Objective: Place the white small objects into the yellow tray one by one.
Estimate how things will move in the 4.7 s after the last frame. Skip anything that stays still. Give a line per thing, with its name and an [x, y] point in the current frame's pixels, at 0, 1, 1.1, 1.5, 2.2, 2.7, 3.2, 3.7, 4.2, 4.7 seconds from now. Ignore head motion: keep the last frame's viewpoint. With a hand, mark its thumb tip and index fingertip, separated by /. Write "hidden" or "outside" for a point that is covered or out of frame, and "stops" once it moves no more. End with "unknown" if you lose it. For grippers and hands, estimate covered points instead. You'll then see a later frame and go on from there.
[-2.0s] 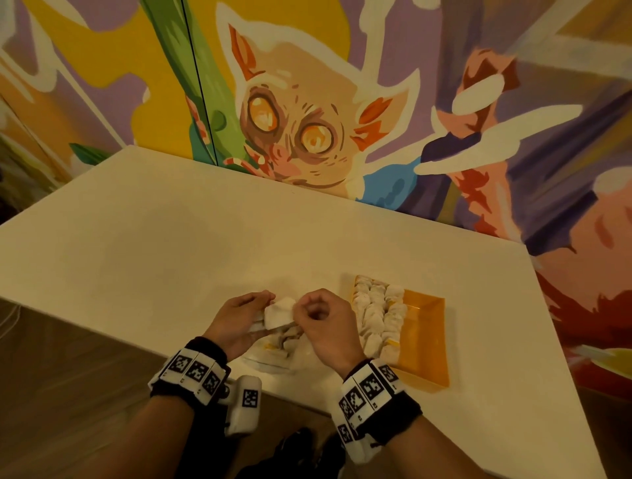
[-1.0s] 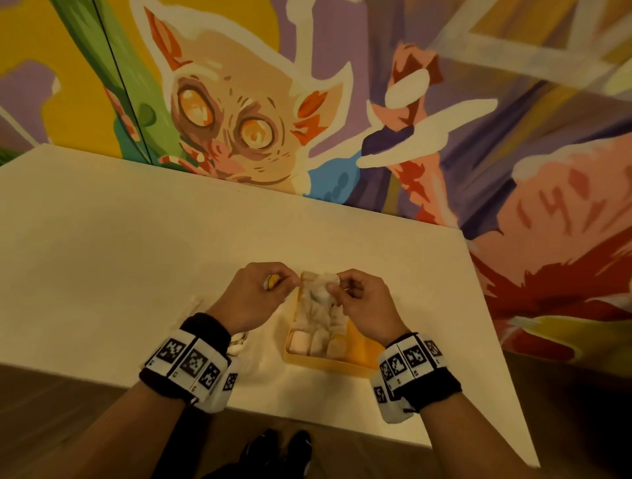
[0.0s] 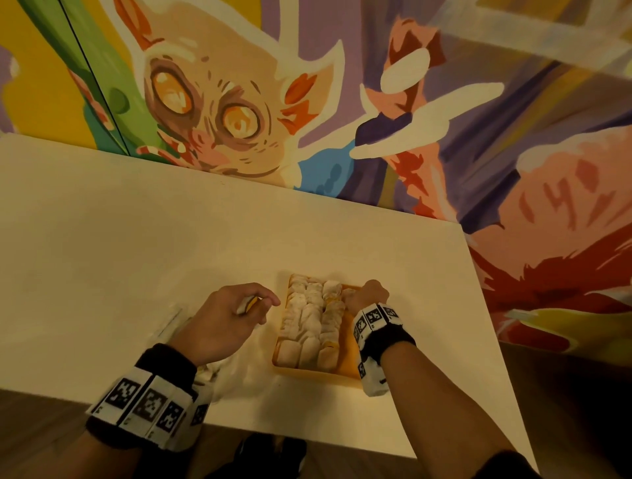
white tea bag: [249, 304] [266, 307] [264, 311] [294, 319] [299, 339] [298, 339] [305, 329] [306, 337] [311, 333] [337, 306]
white tea bag: hidden hidden hidden hidden [255, 330] [251, 315] [255, 313] [260, 311] [265, 309] [274, 315]
left hand: [269, 298]/[280, 305] [274, 289]/[288, 288] [270, 289]/[284, 288] [253, 301]/[264, 306] [294, 333]/[298, 336] [284, 310]/[282, 331] [272, 304]/[290, 303] [300, 313]/[309, 323] [302, 311]/[304, 308] [297, 309]/[298, 311]
right hand: [348, 293]/[362, 295] [262, 323]/[258, 306] [260, 323]/[259, 316] [294, 311]/[286, 308] [299, 323]/[287, 324] [296, 326]/[301, 315] [304, 317]/[310, 312] [304, 325]/[315, 305] [309, 319]/[308, 311] [339, 303]/[340, 304]

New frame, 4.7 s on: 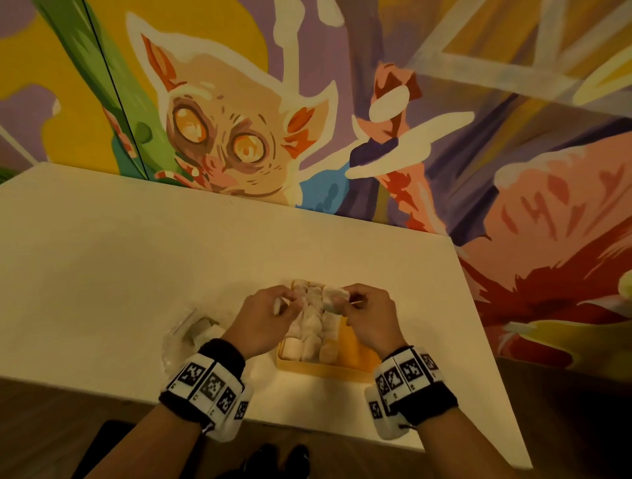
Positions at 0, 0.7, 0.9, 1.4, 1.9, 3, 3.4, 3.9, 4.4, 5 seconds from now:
white tea bag: [279, 305] hidden hidden hidden hidden [268, 322] [267, 325] [300, 311] [305, 299] [352, 299]
left hand: [300, 300]/[300, 303] [283, 335]/[277, 338] [283, 335]/[278, 337] [284, 335]/[278, 338] [284, 334]/[277, 336] [260, 284]/[285, 307] [264, 285]/[288, 312] [297, 306]/[300, 306] [296, 289]/[299, 288] [280, 330]/[272, 328]
right hand: [336, 296]/[337, 297] [354, 302]/[356, 297] [343, 305]/[350, 297] [348, 301]/[344, 307] [348, 298]/[348, 306] [305, 293]/[304, 289] [278, 312]/[278, 315] [302, 298]/[298, 291] [298, 301]/[297, 302] [358, 306]/[361, 299]

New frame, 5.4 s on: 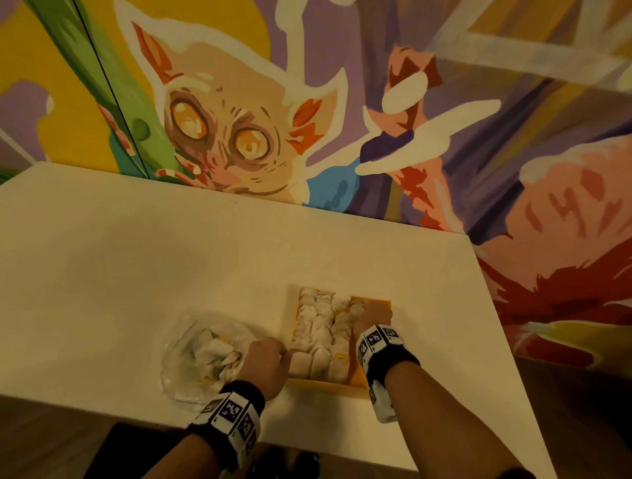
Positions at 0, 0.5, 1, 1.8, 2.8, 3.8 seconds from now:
white tea bag: hidden hidden hidden [265, 349] [296, 334] [309, 323]
left hand: [287, 345]/[283, 348] [288, 343]/[285, 345] [288, 344]/[284, 346] [260, 294]/[294, 316] [296, 316]/[308, 335] [301, 314]/[311, 317]
right hand: [359, 319]/[371, 300] [360, 315]/[367, 312] [346, 314]/[350, 318] [296, 320]/[292, 317] [313, 311]/[309, 311] [314, 311]/[316, 306]

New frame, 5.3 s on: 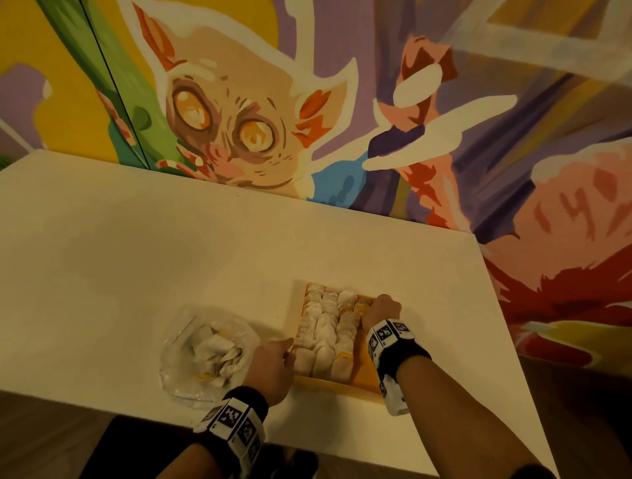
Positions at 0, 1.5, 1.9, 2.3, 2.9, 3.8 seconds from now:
white tea bag: hidden hidden hidden hidden [194, 330] [227, 345]
left hand: [291, 347]/[290, 332] [213, 339]/[218, 333] [233, 372]/[238, 364] [229, 364]/[233, 365] [203, 333]/[209, 337] [214, 332]/[220, 330]
right hand: [369, 310]/[374, 306] [335, 313]/[324, 311] [237, 375]/[237, 363] [237, 379]/[242, 365] [241, 359]/[244, 345] [215, 348]/[219, 337]

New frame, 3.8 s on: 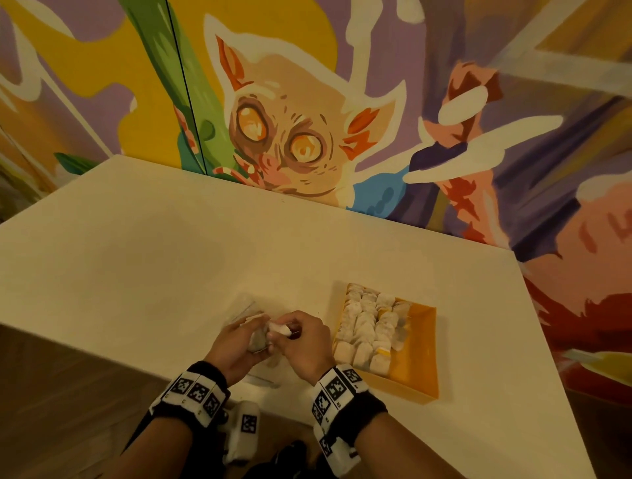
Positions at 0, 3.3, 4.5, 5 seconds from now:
white tea bag: [258, 340] [344, 344] [334, 358] [332, 357]
white tea bag: [254, 319] [331, 321] [328, 326] [327, 325]
left hand: [269, 317]/[273, 316] [349, 314]/[354, 323] [351, 319]/[348, 338] [349, 318]/[348, 338]
right hand: [271, 330]/[274, 321] [391, 336]/[395, 320] [405, 318]/[409, 317] [409, 318]/[401, 314]

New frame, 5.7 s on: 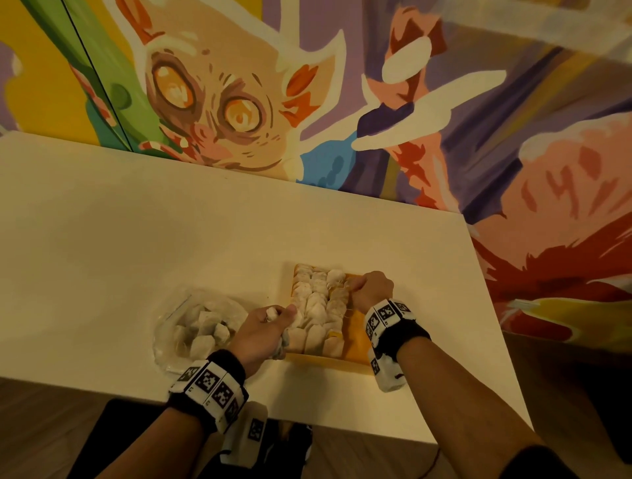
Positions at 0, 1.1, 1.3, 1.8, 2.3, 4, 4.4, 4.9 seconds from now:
white tea bag: [280, 347] [307, 305] [312, 301] [323, 299] [342, 294] hidden hidden hidden
white tea bag: [273, 314] [279, 301] [281, 300] [293, 292] [289, 290] [276, 321] [284, 311] [319, 313]
left hand: [294, 304]/[294, 325] [303, 290]/[306, 301] [307, 293]/[309, 296] [319, 291]/[324, 289] [311, 289]/[312, 294] [285, 322]/[275, 330] [303, 311]/[302, 307] [317, 322]/[318, 306]
right hand: [361, 294]/[354, 292] [304, 303]/[305, 299] [310, 303]/[311, 301] [313, 303]/[314, 300] [345, 298]/[348, 307] [353, 300]/[361, 289] [332, 291]/[331, 293] [330, 306]/[326, 309]

